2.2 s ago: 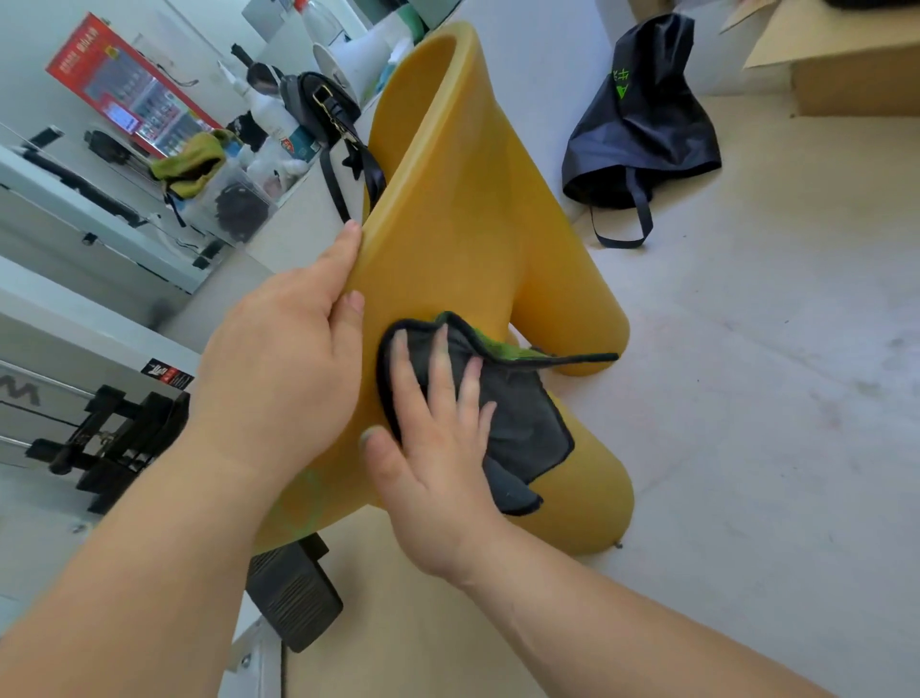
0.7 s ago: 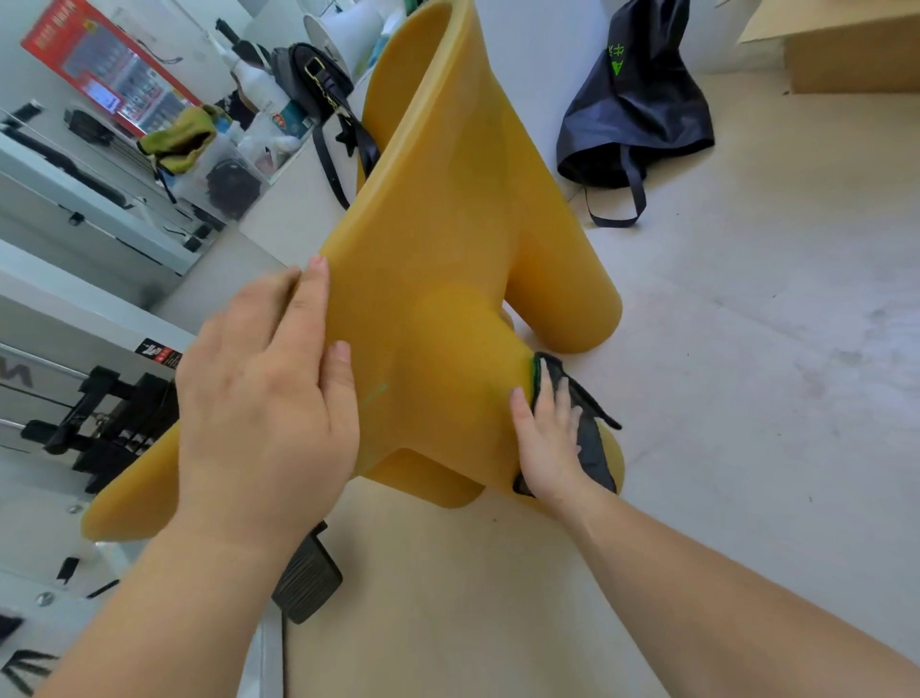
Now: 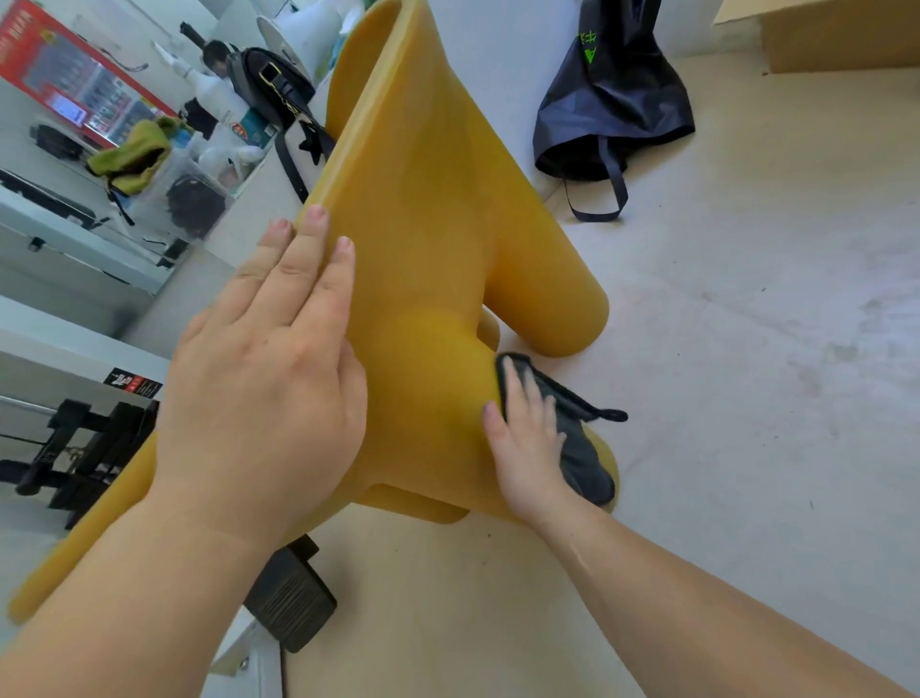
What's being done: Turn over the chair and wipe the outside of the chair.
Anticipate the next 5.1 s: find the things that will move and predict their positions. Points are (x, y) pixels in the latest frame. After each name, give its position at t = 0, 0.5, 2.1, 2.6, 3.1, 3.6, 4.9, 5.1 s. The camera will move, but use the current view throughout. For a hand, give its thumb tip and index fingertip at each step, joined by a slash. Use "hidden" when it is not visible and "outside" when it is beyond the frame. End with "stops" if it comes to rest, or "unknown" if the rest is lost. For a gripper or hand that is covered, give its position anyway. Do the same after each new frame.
yellow plastic chair: (395, 302) (391, 314) (401, 337) (460, 330) (451, 306) (556, 255) (664, 116) (660, 131)
dark gray and green rag: (563, 429) (581, 450) (596, 396) (641, 336) (648, 176) (685, 310) (779, 124) (713, 186)
left hand: (338, 328)/(332, 236) (336, 335)/(333, 249) (342, 271)/(343, 150) (502, 72)/outside (386, 259)/(400, 147) outside outside outside
right hand: (486, 395)/(504, 351) (525, 404)/(539, 379) (500, 430)/(533, 326) (575, 361)/(545, 274) (633, 145)/(514, 111) (577, 325)/(591, 191) (651, 115)/outside (677, 55)/(669, 22)

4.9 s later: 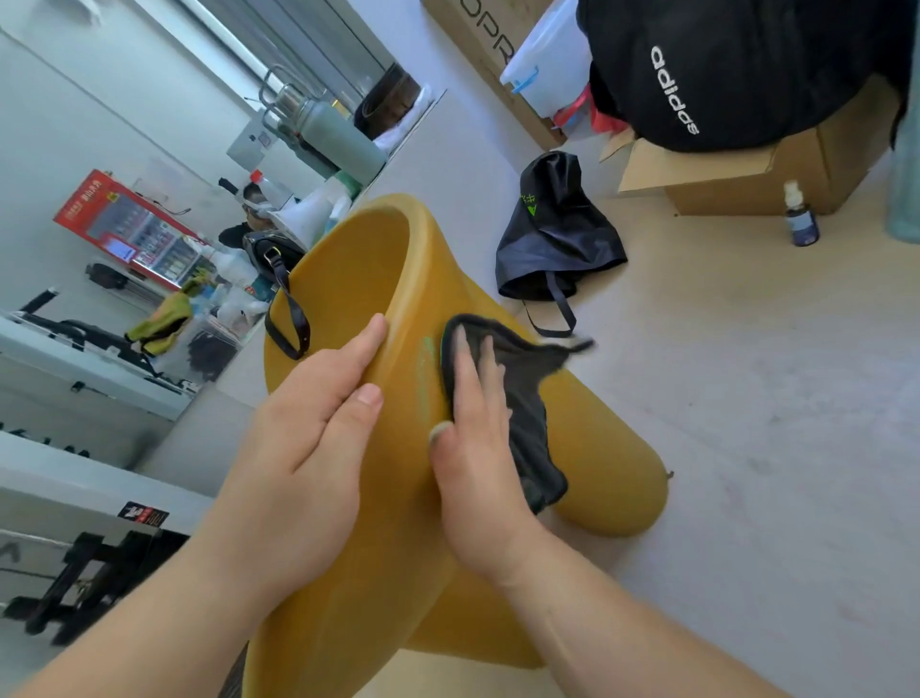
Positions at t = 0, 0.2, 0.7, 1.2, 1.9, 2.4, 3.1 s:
yellow plastic chair: (410, 439) (409, 446) (389, 457) (363, 517) (346, 537) (358, 543) (391, 520)
dark gray and green rag: (515, 403) (525, 405) (518, 455) (509, 417) outside (523, 531) (505, 572)
left hand: (370, 378)/(390, 306) (370, 385)/(383, 303) (330, 387)/(386, 315) (284, 444)/(347, 370) (279, 595)/(285, 537) (293, 577)/(301, 522) (316, 526)/(316, 440)
right hand: (421, 420)/(451, 321) (475, 341)/(491, 296) (438, 461)/(440, 351) (398, 379)/(416, 285) outside/(305, 672) (456, 479)/(485, 400) (471, 506)/(495, 454)

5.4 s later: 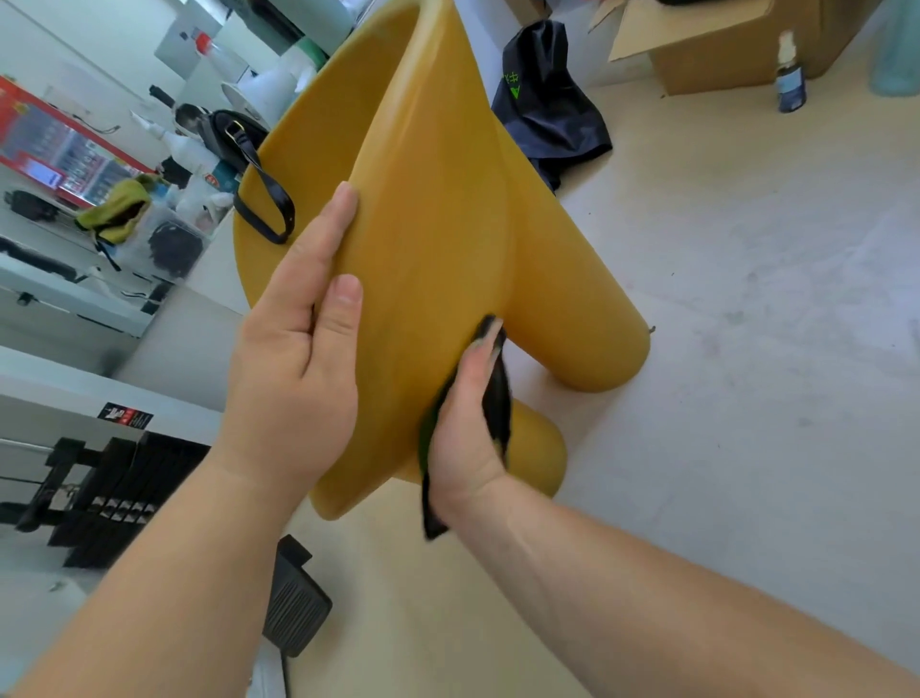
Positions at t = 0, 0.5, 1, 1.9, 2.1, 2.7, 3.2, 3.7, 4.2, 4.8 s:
yellow plastic chair: (417, 252) (388, 251) (355, 267) (374, 310) (369, 294) (330, 310) (337, 342) (343, 332) (373, 325) (328, 357)
dark gray and green rag: (482, 410) (458, 388) (456, 329) (465, 287) (496, 243) (452, 278) (449, 315) (453, 315) (435, 212) (378, 372)
left hand: (344, 278)/(339, 198) (324, 311)/(316, 229) (239, 416)/(223, 341) (345, 158)/(324, 213) (345, 179)/(332, 224) (225, 363)/(255, 352) (312, 222)/(297, 157) (305, 238)/(293, 186) (320, 157)/(327, 177) (240, 344)/(243, 361)
right hand: (442, 354)/(451, 318) (362, 385)/(434, 277) (330, 356)/(384, 245) (375, 249)/(397, 183) (410, 183)/(419, 140) (351, 251)/(372, 202) (330, 270)/(366, 198) (356, 287)/(392, 225) (360, 179)/(359, 128) (275, 408)/(307, 312)

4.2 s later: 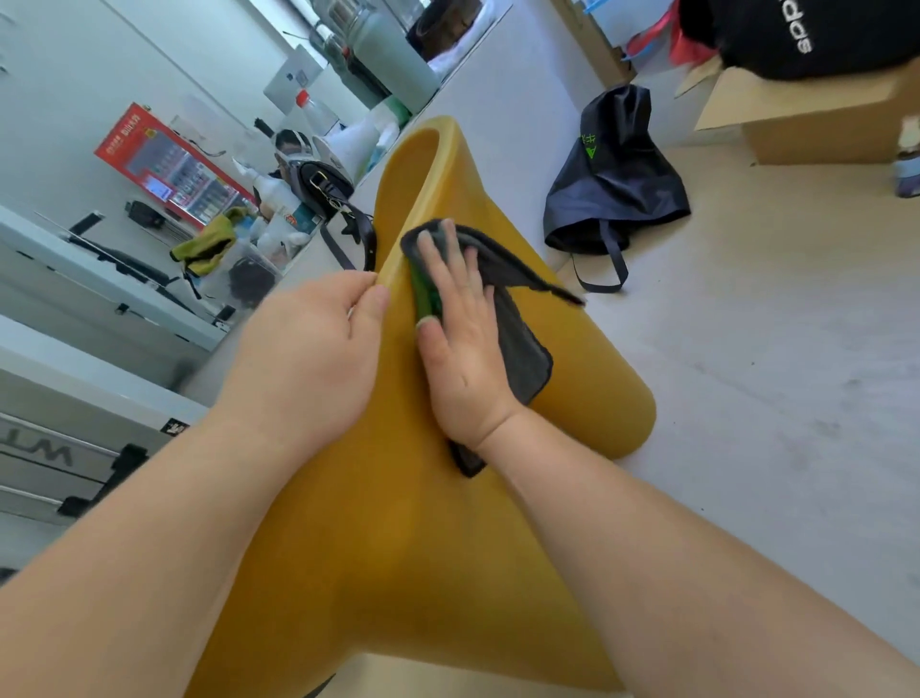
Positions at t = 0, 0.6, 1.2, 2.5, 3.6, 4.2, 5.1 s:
yellow plastic chair: (417, 446) (316, 529) (355, 494) (263, 319) (313, 422) (344, 346) (294, 366)
dark gray and green rag: (496, 324) (416, 503) (524, 428) (491, 325) (494, 281) (458, 158) (340, 226)
left hand: (384, 275)/(390, 284) (278, 475)/(280, 477) (386, 339)/(377, 259) (410, 299)/(424, 213) (364, 299)/(404, 182) (404, 206)/(403, 181) (294, 278)/(303, 273)
right hand: (422, 296)/(428, 229) (304, 536)/(351, 427) (472, 390)/(490, 341) (492, 226)/(465, 234) (476, 336)/(466, 242) (428, 167)/(434, 170) (338, 284)/(309, 242)

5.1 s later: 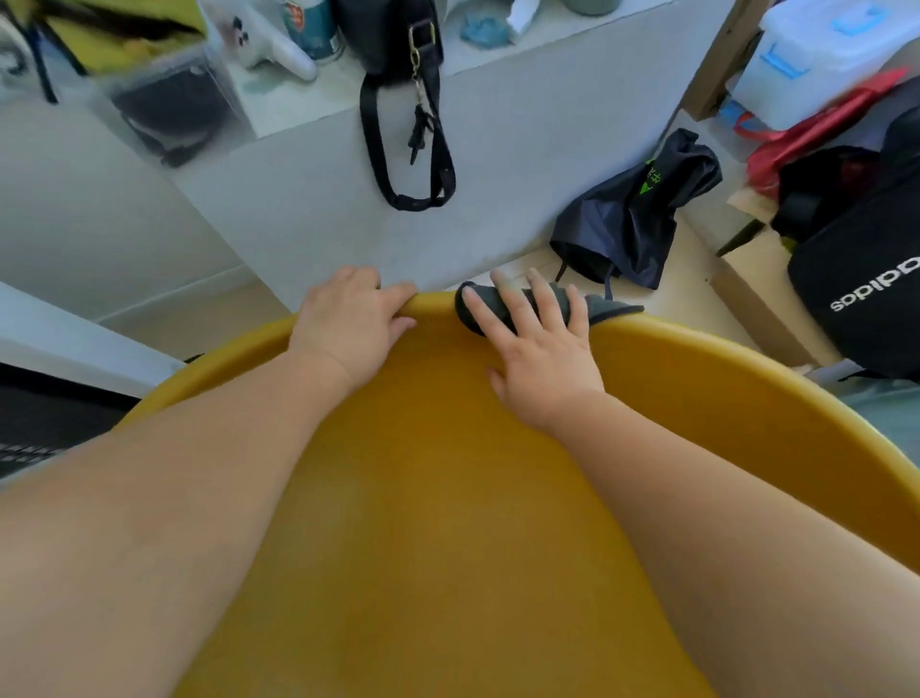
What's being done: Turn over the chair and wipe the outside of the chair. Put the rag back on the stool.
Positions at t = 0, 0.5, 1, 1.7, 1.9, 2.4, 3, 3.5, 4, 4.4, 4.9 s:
yellow plastic chair: (446, 511) (380, 466) (417, 348) (414, 329) stops
dark gray and green rag: (539, 307) (456, 275) (427, 185) (392, 138) (371, 117) (677, 84) (773, 476) hidden hidden hidden outside
left hand: (415, 309)/(408, 284) (302, 306)/(313, 268) (283, 225)/(282, 200) (272, 171)/(262, 148) (322, 162)/(326, 172) (568, 29)/outside unknown
right hand: (485, 365)/(473, 282) (417, 332)/(388, 261) (409, 253)/(369, 176) (405, 163)/(375, 162) (394, 199)/(367, 179) (657, 67)/(594, 25) outside unknown

